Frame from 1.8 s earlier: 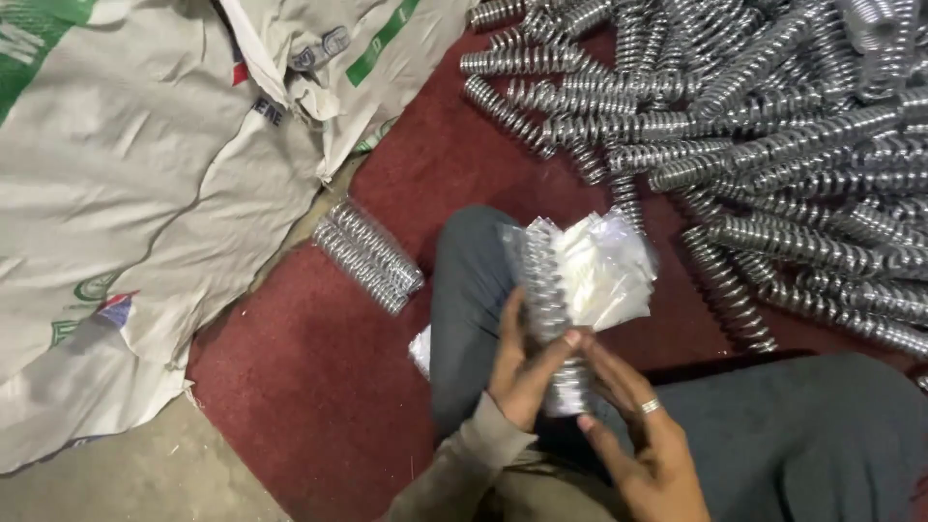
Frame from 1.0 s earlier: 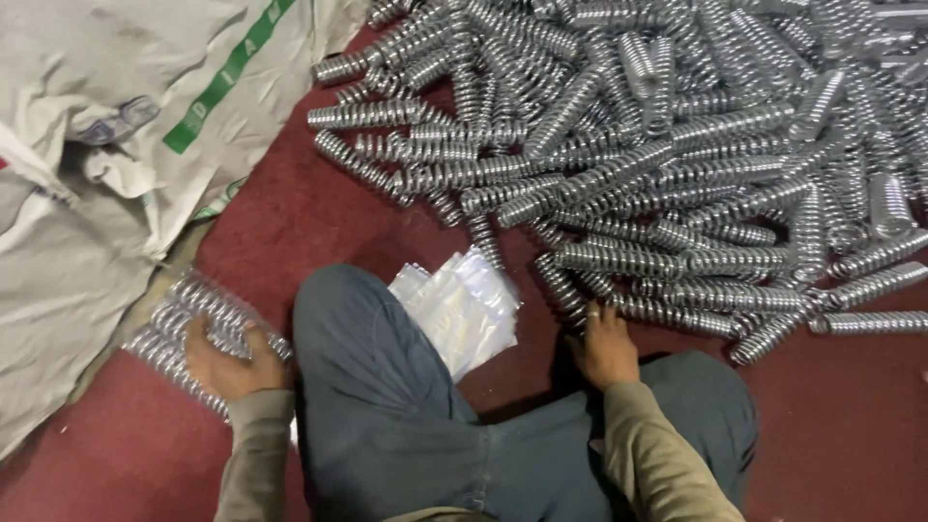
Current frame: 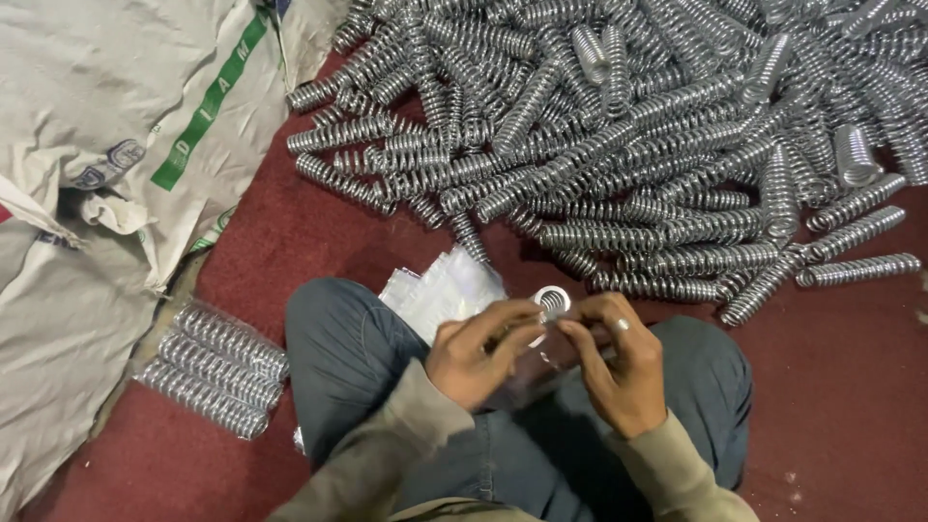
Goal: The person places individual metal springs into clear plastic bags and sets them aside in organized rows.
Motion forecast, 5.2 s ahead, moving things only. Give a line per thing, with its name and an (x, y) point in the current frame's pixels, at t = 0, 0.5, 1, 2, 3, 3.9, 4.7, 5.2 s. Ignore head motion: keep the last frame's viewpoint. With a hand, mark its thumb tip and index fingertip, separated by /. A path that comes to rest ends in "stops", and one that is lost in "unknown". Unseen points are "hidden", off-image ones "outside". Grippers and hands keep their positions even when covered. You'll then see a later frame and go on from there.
metal coil spring: (542, 309) (542, 309) (544, 315) (513, 308) (549, 410) (525, 374) (273, 416) (164, 421)
clear plastic bag: (539, 355) (548, 435) (556, 365) (511, 298) (555, 418) (525, 374) (268, 413) (164, 421)
left hand: (535, 334)/(537, 308) (532, 375)/(545, 405) (529, 290)/(535, 298) (522, 356)/(497, 308) (571, 417)/(570, 372) (565, 378)/(566, 380) (313, 422)/(228, 395) (192, 426)/(138, 422)
right hand: (565, 321)/(569, 323) (561, 360)/(567, 370) (566, 288)/(560, 292) (523, 359)/(518, 307) (567, 395)/(553, 380) (536, 395)/(544, 398) (472, 447)/(451, 402) (619, 259)/(617, 218)

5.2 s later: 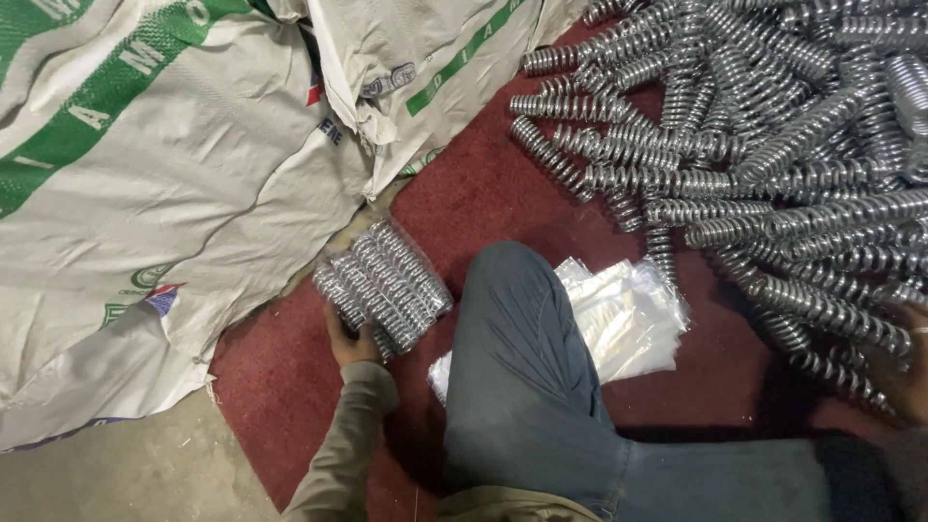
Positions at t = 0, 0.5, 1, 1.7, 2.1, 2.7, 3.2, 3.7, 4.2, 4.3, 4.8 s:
metal coil spring: (826, 309) (805, 332) (753, 374) (772, 375) (772, 375) (744, 361) (734, 339) (787, 391) (758, 373) (717, 365) (302, 322)
clear plastic bag: hidden hidden (631, 276) (741, 515) (734, 445) (743, 344) (741, 328) (793, 395) (757, 373) (716, 365) (302, 322)
left hand: (368, 320)/(332, 298) (588, 298)/(584, 278) (613, 257)/(610, 249) (766, 449)/(760, 443) (768, 359)/(764, 363) (694, 369)/(713, 337) (738, 386)/(697, 347) (807, 391)/(821, 381) (699, 402)/(643, 338) (624, 387)/(594, 336) (338, 349)/(279, 320)
right hand: (866, 349)/(889, 303) (828, 355)/(816, 306) (750, 386)/(779, 341) (846, 475)/(848, 476) (830, 390)/(834, 394) (750, 386)/(771, 364) (723, 425)/(745, 376) (850, 418)/(875, 410) (794, 411)/(769, 363) (742, 431)/(723, 376) (760, 405)/(755, 339)

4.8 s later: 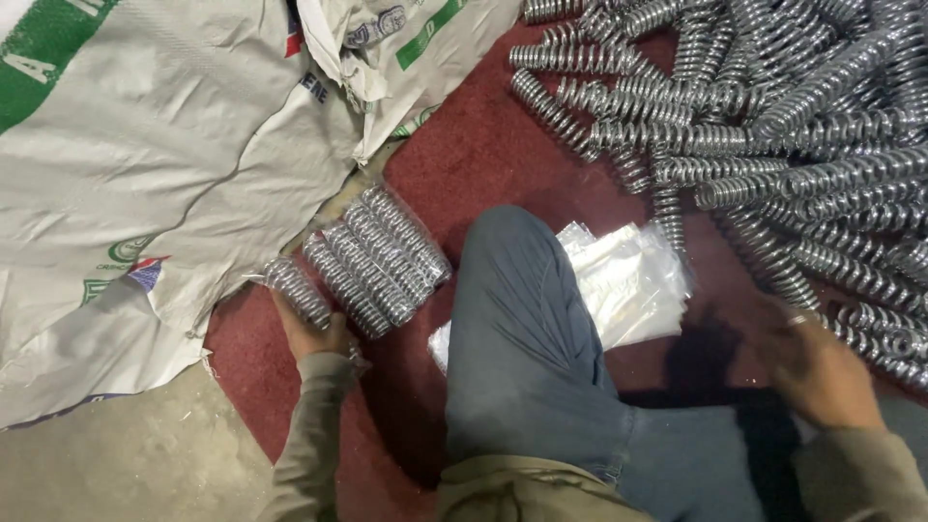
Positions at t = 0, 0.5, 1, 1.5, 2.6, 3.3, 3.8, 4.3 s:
metal coil spring: (297, 291) (315, 287) (331, 306) stops
metal coil spring: (768, 261) (759, 256) (835, 305) (822, 367) (835, 352) (757, 354) (841, 374) (790, 421)
clear plastic bag: (297, 291) (315, 287) (331, 306) stops
clear plastic bag: hidden hidden hidden (787, 282) (895, 439) (792, 344) (885, 392) (804, 420)
left hand: (336, 318)/(273, 290) (333, 307)/(297, 282) (637, 267)/(621, 229) (710, 244)/(700, 235) (810, 325)/(800, 336) (732, 366)/(736, 328) (800, 415)/(825, 351) (806, 491)/(838, 429)
right hand: (770, 364)/(767, 298) (756, 311)/(805, 266) (741, 347)/(781, 321) (781, 344)/(839, 321) (855, 343)/(849, 346) (718, 378)/(727, 358) (849, 400)/(829, 372) (824, 451)/(794, 390)

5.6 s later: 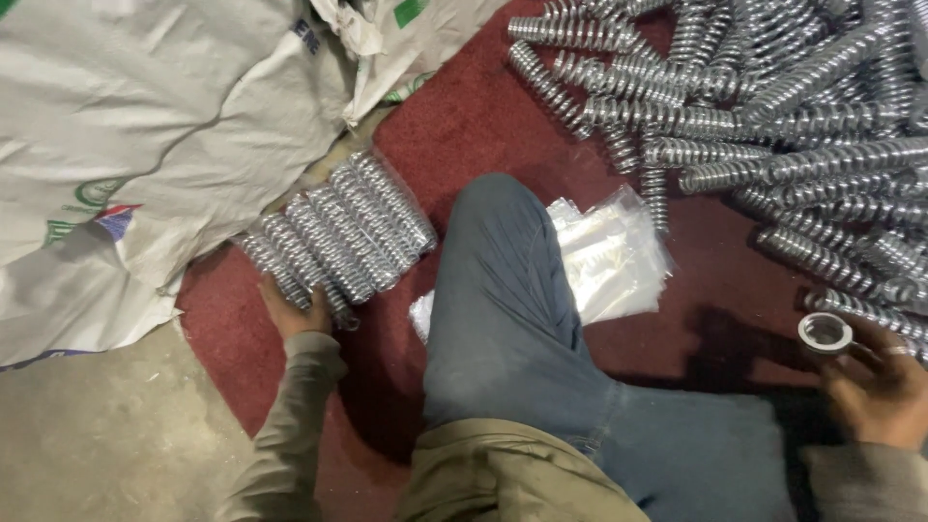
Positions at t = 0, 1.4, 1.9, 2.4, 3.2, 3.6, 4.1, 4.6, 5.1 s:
metal coil spring: (276, 271) (282, 290) stops
metal coil spring: (824, 336) (810, 329) (810, 329) (747, 333) (745, 274) (793, 345) (768, 376) (400, 287) (252, 289)
clear plastic bag: (276, 271) (282, 290) stops
clear plastic bag: hidden (809, 411) (798, 477) (743, 331) (750, 265) (791, 344) (766, 376) (401, 287) (252, 289)
left hand: (318, 288)/(265, 273) (807, 389)/(807, 389) (790, 428)/(784, 435) (714, 308)/(712, 309) (724, 332)/(696, 291) (772, 338)/(809, 330) (802, 450)/(757, 335) (440, 312)/(410, 280) (293, 314)/(235, 289)
right hand: (814, 353)/(838, 320) (833, 426)/(829, 391) (852, 426)/(851, 430) (759, 327)/(749, 322) (671, 363)/(736, 307) (787, 370)/(784, 368) (768, 391)/(761, 339) (645, 459)/(647, 410) (682, 400)/(687, 357)

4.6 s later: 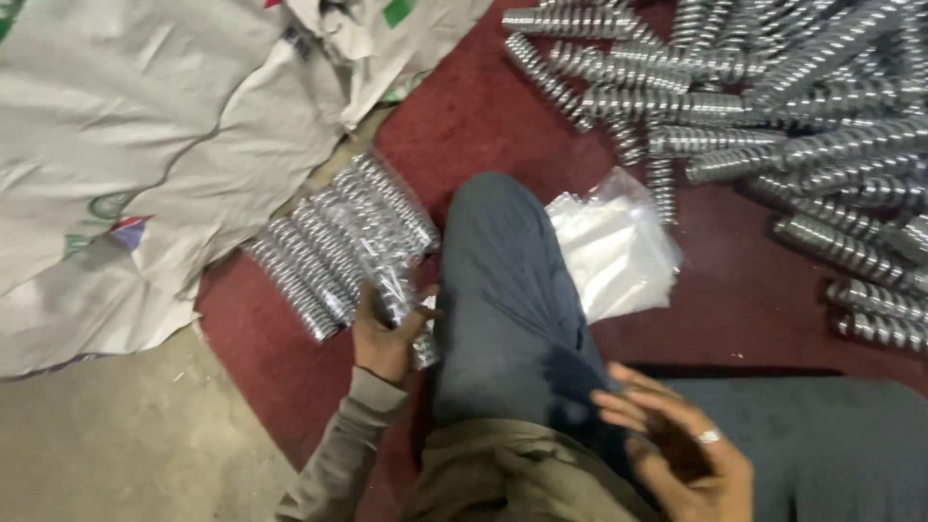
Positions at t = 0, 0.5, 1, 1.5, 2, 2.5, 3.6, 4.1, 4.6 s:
metal coil spring: (389, 283) (255, 289) (272, 300) stops
metal coil spring: (754, 160) (754, 160) (769, 142) (772, 272) (791, 275) (791, 275) (735, 285) (792, 333) (775, 359)
clear plastic bag: (389, 283) (255, 289) (272, 300) stops
clear plastic bag: hidden hidden hidden (625, 219) (873, 368) (825, 464) (767, 277) (822, 336) (781, 359)
left hand: (430, 306)/(401, 276) (296, 311)/(241, 289) (573, 190)/(590, 180) (577, 187)/(573, 191) (744, 308)/(778, 315) (777, 411)/(780, 427) (702, 302)/(708, 257) (749, 351)/(797, 281) (790, 419)/(821, 356)
right hand: (628, 448)/(628, 400) (672, 389)/(678, 345) (813, 152)/(782, 120) (772, 284)/(821, 246) (803, 313)/(824, 302) (831, 399)/(828, 408) (704, 316)/(725, 288) (802, 322)/(790, 329) (765, 365)/(796, 351)

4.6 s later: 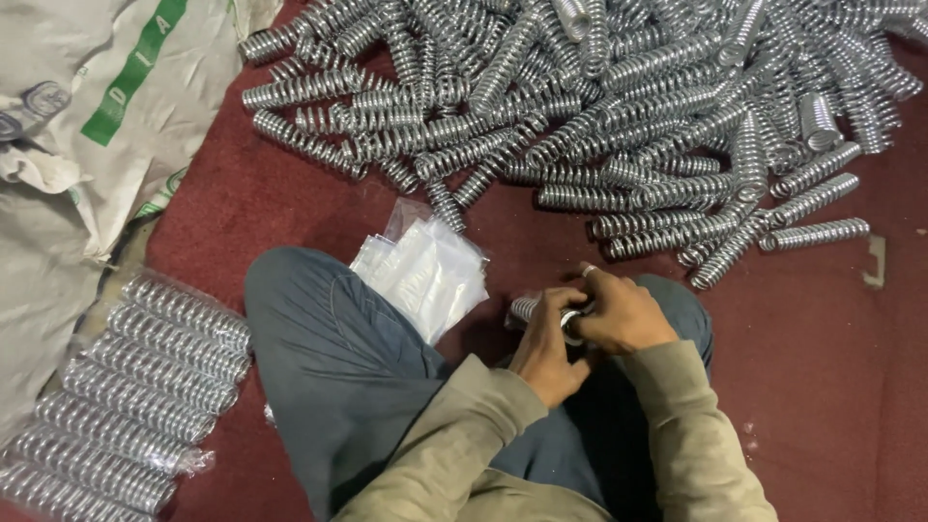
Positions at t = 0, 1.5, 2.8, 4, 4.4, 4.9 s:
metal coil spring: (548, 316) outside outside stops
metal coil spring: (490, 167) (490, 167) (490, 167) (541, 221) (546, 226) (540, 262)
clear plastic bag: (545, 316) outside outside stops
clear plastic bag: hidden hidden (518, 311) (540, 243) (559, 234) (543, 265)
left hand: (590, 353)/(582, 297) (78, 512)/outside (516, 270)/(520, 262) (512, 226)/(508, 229) (538, 262)/(523, 219) (540, 303)/(530, 249)
right hand: (557, 320)/(575, 298) (509, 170)/(513, 183) (554, 263)/(554, 265) (541, 220)/(546, 221) (546, 251)/(546, 235) (564, 257)/(549, 238)

